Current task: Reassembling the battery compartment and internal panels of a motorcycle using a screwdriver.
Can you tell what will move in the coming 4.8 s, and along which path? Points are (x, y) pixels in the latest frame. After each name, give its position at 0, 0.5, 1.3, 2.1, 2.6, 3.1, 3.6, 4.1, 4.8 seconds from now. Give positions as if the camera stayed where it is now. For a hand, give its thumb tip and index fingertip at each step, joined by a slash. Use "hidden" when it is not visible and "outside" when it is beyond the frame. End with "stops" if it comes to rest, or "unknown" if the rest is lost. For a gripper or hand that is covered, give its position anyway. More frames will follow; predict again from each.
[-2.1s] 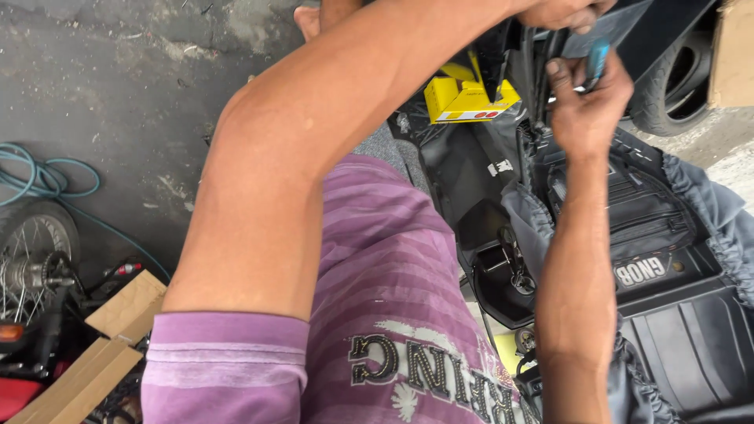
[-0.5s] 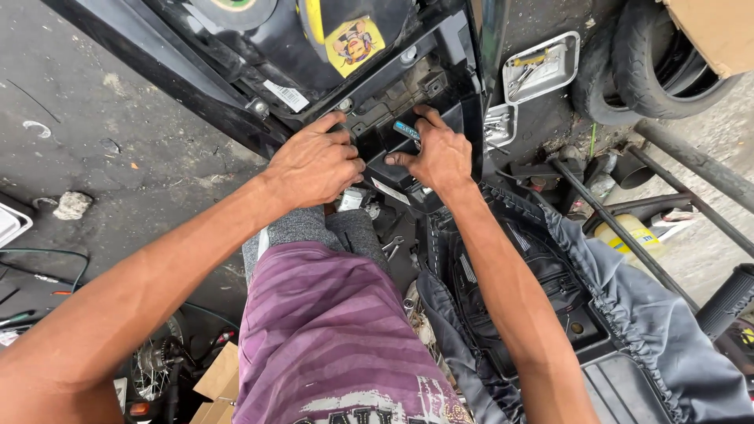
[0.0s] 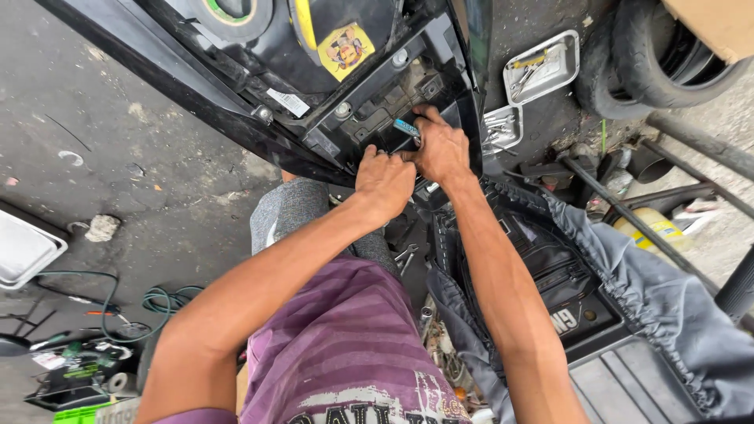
small blue-handled screwdriver: (406, 128) (429, 158) (451, 241) (425, 208) (406, 160) (376, 177) (374, 169) (380, 167) (390, 133)
black plastic battery cover panel: (406, 144) (436, 138) (427, 151) (442, 161) (442, 161) (442, 161) (432, 152) (438, 140) (445, 141)
small metal cylindrical part: hidden hidden (416, 275) hidden hidden (436, 214) hidden hidden hidden
left hand: (400, 187)/(396, 177) (397, 184)/(407, 136) (389, 164)/(388, 148) (436, 205)/(423, 220) (384, 204)/(403, 159) (369, 185)/(372, 175) (373, 195)/(371, 165) (381, 205)/(374, 158) (399, 148)/(386, 133)
right hand: (396, 158)/(414, 140) (419, 172)/(436, 167) (440, 240)/(430, 242) (420, 242)/(444, 204) (427, 201)/(436, 199) (432, 205)/(434, 200) (396, 173)/(403, 172) (397, 163)/(407, 167) (401, 166)/(408, 168)

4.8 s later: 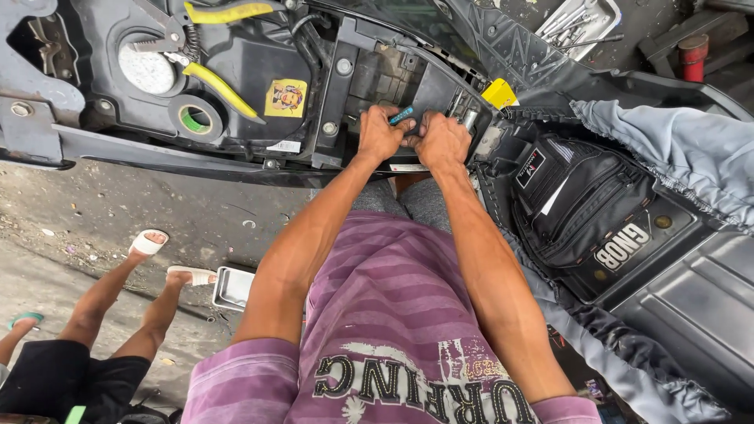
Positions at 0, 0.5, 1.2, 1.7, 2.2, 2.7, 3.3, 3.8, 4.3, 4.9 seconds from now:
left hand: (413, 125)/(401, 116) (413, 116)/(401, 106) (371, 121)/(370, 123) (389, 113)/(381, 112) (399, 63)/(387, 70) (403, 66)/(406, 58) (410, 66)/(408, 64) (411, 64)/(408, 64) (406, 64)/(409, 63) (358, 117)/(360, 119)
right hand: (415, 142)/(422, 140) (405, 144)/(417, 139) (398, 144)/(413, 138) (404, 142)/(412, 140) (402, 143)/(413, 140) (402, 143)/(416, 139) (403, 141)/(414, 138) (405, 141)/(416, 137) (395, 144)/(420, 138) (402, 144)/(414, 138)

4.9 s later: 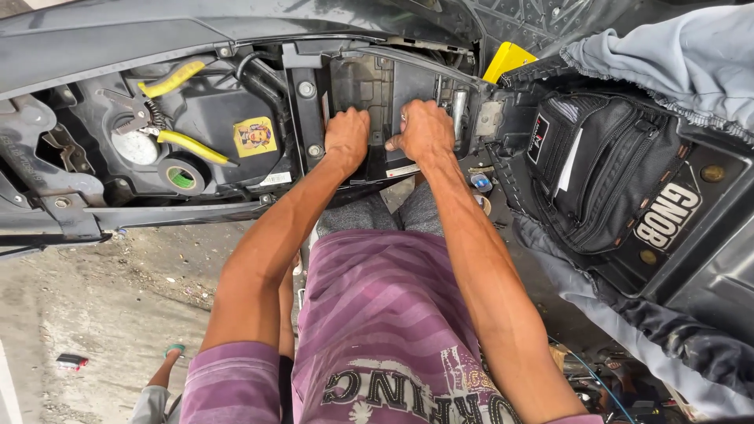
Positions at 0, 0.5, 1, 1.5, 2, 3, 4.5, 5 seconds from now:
left hand: (357, 130)/(359, 131) (364, 131)/(367, 133) (371, 129)/(374, 133) (370, 127)/(376, 128) (367, 132)/(376, 120) (375, 138)/(379, 126) (352, 188)/(350, 183) (361, 187)/(356, 170)
right hand: (392, 147)/(403, 138) (391, 149)/(404, 139) (383, 152)/(392, 126) (391, 150)/(390, 112) (390, 153)/(393, 109) (379, 159)/(385, 109) unknown

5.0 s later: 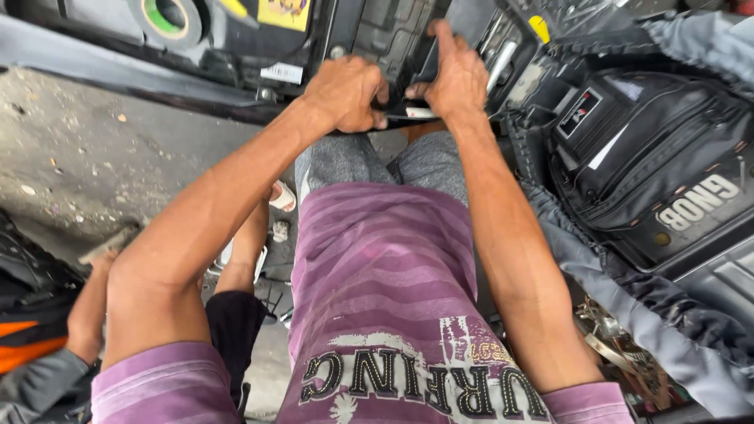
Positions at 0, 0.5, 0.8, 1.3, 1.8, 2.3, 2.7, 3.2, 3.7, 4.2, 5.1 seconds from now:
black plastic battery cover panel: (459, 33) (439, 69) (439, 69) (461, 34) (462, 42) (454, 54) (454, 54) (455, 35) (456, 42) (437, 56) (441, 53)
left hand: (380, 121)/(378, 100) (384, 121)/(376, 103) (382, 120)/(372, 105) (382, 122)/(367, 107) (387, 73)/(399, 59) (385, 66)/(389, 49) (403, 58)/(405, 61) (348, 109)/(360, 117) (395, 72)/(396, 59) (378, 78)/(383, 65) (381, 72)/(385, 75)
right hand: (406, 95)/(433, 36) outside outside (414, 90)/(441, 69) (429, 81)/(446, 72) (457, 181)/(462, 177) (419, 110)/(437, 112) (409, 94)/(432, 84) (414, 96)/(430, 86) (404, 97)/(430, 87) (404, 98)/(429, 89)

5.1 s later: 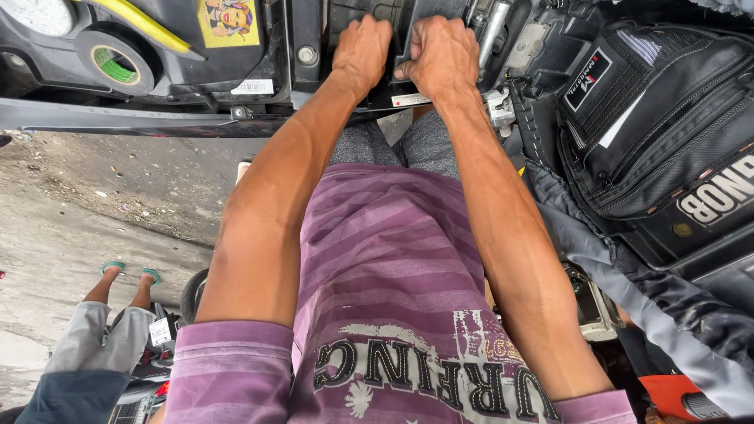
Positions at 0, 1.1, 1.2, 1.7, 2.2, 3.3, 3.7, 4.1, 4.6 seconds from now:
black plastic battery cover panel: (429, 16) (426, 17) (429, 15) outside (464, 11) outside outside outside outside
left hand: (371, 46)/(377, 49) (368, 64)/(376, 44) (369, 62)/(373, 42) (455, 110)/(413, 58) (481, 73)/(466, 32) (509, 51)/(523, 50) (504, 50)/(519, 49) stops
right hand: (395, 76)/(418, 63) (394, 77)/(419, 63) (394, 78)/(418, 63) (434, 42)/(429, 48) (384, 44)/(372, 3) (409, 42)/(386, 45) (402, 58)/(370, 59) (395, 71)/(373, 61) (393, 77)/(364, 63)

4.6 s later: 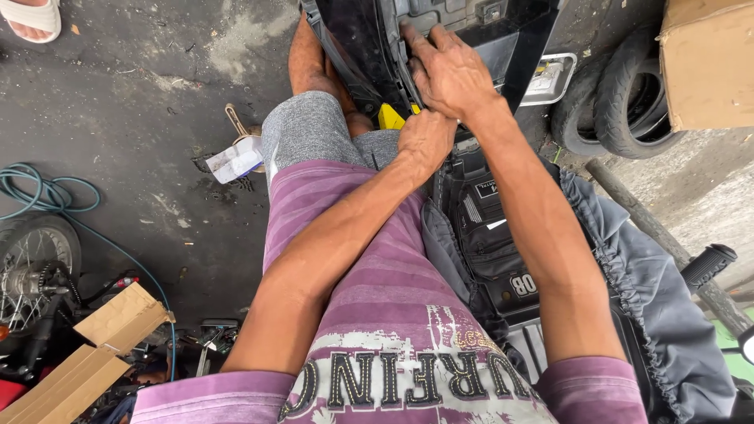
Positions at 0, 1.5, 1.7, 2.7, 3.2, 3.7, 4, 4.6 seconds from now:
right hand: (412, 60)/(406, 23) (409, 53)/(411, 38) (418, 62)/(406, 32) (410, 64)/(408, 42) (412, 61)/(415, 35) (420, 61)/(416, 50) (411, 62)/(411, 49) unknown

